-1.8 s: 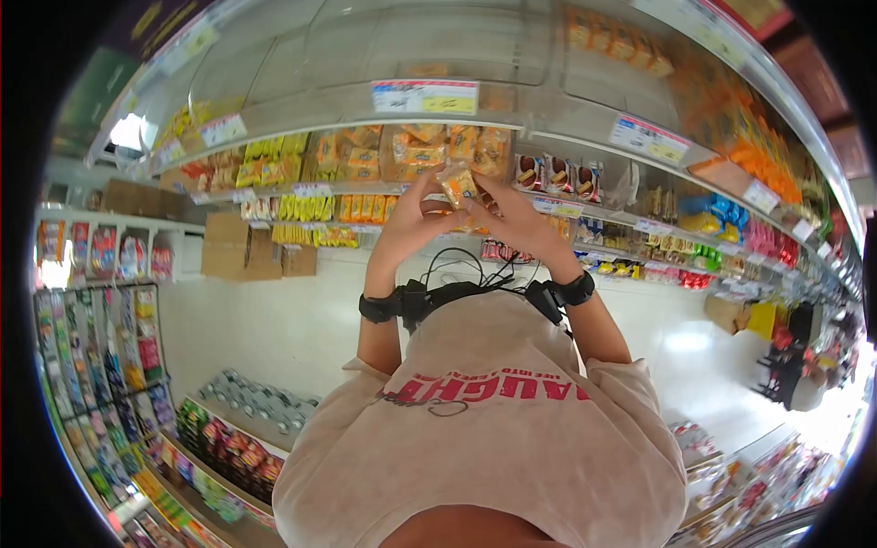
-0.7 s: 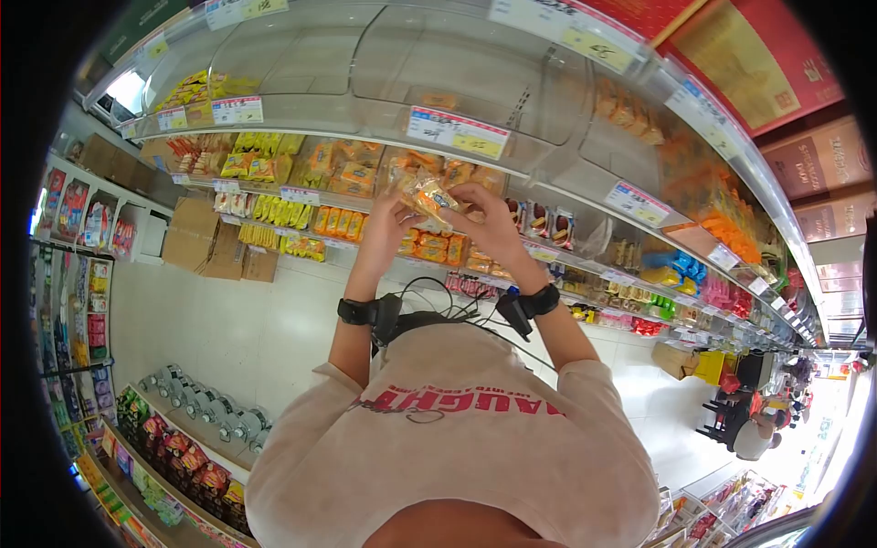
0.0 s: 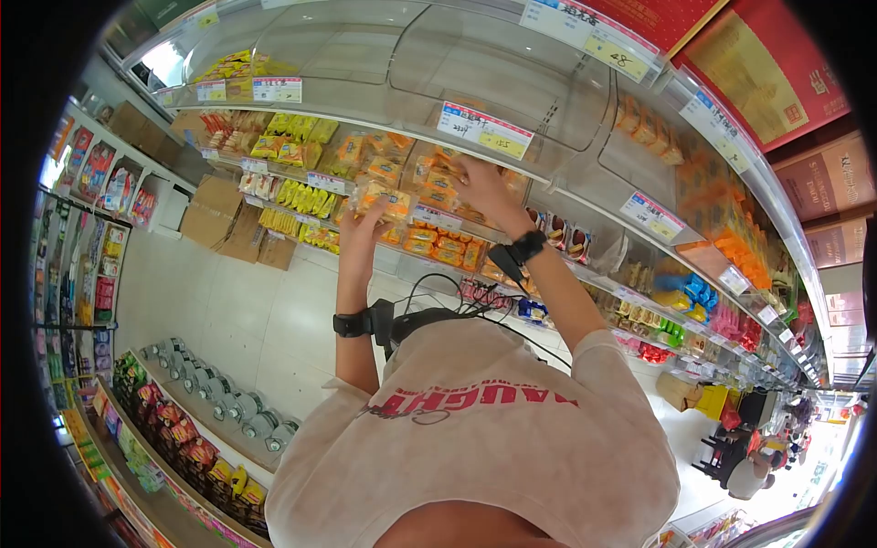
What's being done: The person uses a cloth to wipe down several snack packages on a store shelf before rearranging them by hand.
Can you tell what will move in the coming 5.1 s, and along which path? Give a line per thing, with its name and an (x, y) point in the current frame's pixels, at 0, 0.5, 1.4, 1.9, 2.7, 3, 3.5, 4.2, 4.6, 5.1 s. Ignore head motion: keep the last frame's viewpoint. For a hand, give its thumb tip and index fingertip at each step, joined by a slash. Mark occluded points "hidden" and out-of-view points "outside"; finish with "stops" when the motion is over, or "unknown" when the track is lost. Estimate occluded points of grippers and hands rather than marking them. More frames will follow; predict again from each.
first bunch of orange wrapped snack cakes: (384, 203) (395, 199) (492, 237) (577, 231) (652, 183) (660, 155) (634, 123) (617, 141) (611, 129) (611, 126)
left hand: (384, 201)/(378, 196) (394, 197)/(386, 191) (483, 257)/(490, 171) (581, 229)/(589, 156) (685, 211)/(678, 180) (699, 176)/(697, 164) (684, 202)/(688, 154) (667, 209)/(624, 203) (670, 190)/(629, 180) (654, 170)/(629, 162)
right hand: (451, 181)/(453, 165) (451, 189)/(455, 164) (530, 283)/(555, 228) (617, 301)/(663, 208) (658, 227)/(714, 174) (661, 193)/(705, 151) (649, 150)/(655, 138) (644, 164)/(648, 149) (638, 152)/(646, 144) (649, 146)/(651, 149)

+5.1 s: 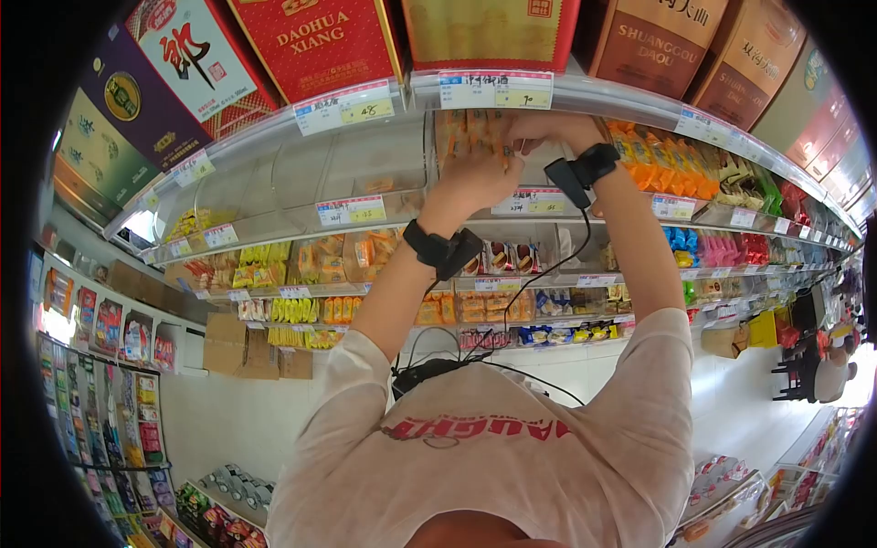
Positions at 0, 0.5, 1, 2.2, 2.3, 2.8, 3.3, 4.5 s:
second bunch of orange wrapped snack cakes: hidden hidden hidden (364, 280) (358, 279) (328, 290) (372, 273) (323, 287)
left hand: (511, 158)/(497, 164) (483, 221)/(478, 203) (353, 265)/(353, 262) (357, 274)/(368, 272) (346, 276)/(350, 273) (328, 292)/(323, 285) (353, 277)/(354, 263) (324, 293)/(316, 285)
right hand: (508, 139)/(515, 140) (501, 156)/(511, 161) (482, 180)/(480, 167) (384, 288)/(364, 266) (385, 269)/(373, 246) (403, 242)/(401, 217) (381, 257)/(393, 247) (386, 271)/(400, 259)

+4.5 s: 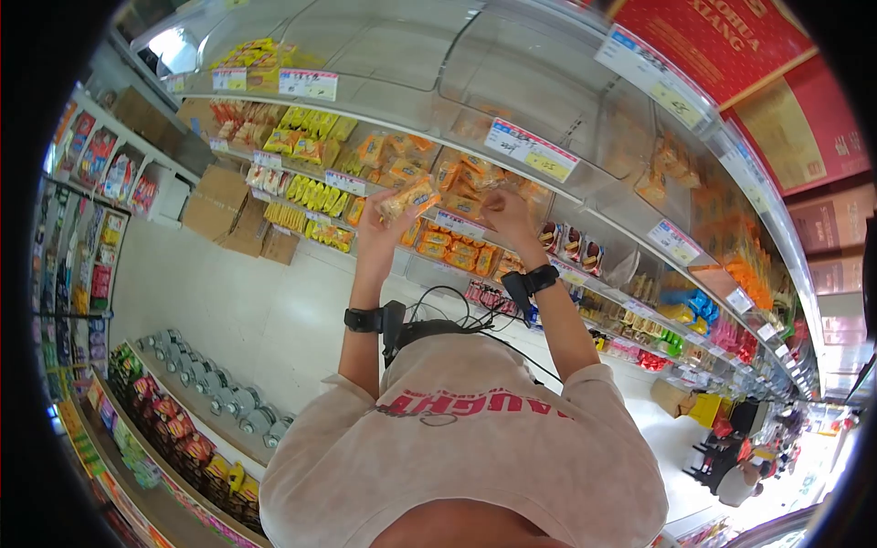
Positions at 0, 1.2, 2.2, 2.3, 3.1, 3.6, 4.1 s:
second bunch of orange wrapped snack cakes: (407, 200) (528, 246) (623, 294) (644, 298) (703, 294) (722, 237) (717, 222)
left hand: (408, 209)/(395, 193) (501, 227)/(499, 211) (590, 332)/(627, 240) (609, 336)/(652, 245) (678, 303)/(720, 234) (730, 260)/(713, 197) (725, 206)/(726, 197)
right hand: (473, 210)/(488, 203) (567, 265)/(574, 248) (603, 351)/(650, 258) (618, 352)/(670, 265) (690, 337)/(728, 253) (698, 267)/(752, 224) (696, 233)/(742, 205)

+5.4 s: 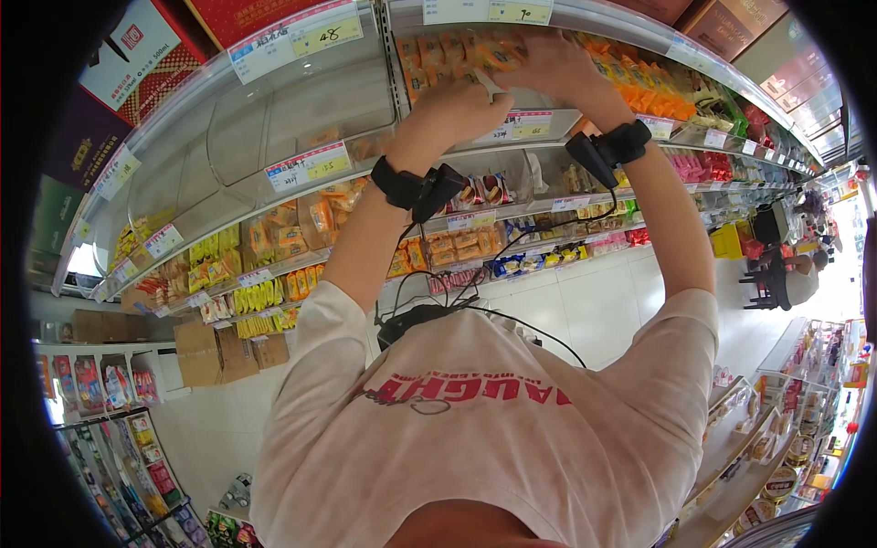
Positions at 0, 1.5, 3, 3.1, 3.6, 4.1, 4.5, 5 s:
second bunch of orange wrapped snack cakes: (496, 60) (505, 78) (509, 71) stops
left hand: (504, 97)/(464, 122) (498, 98)/(481, 106) (501, 96)/(466, 120) (499, 101)/(472, 124) (494, 105)/(468, 126) (500, 98)/(487, 94) (499, 98)/(479, 110) (498, 98)/(475, 99)
right hand: (502, 76)/(521, 35) (519, 82)/(519, 77) (507, 78)/(519, 92) (505, 80)/(517, 94) (507, 97)/(506, 93) (508, 80)/(509, 79) stops

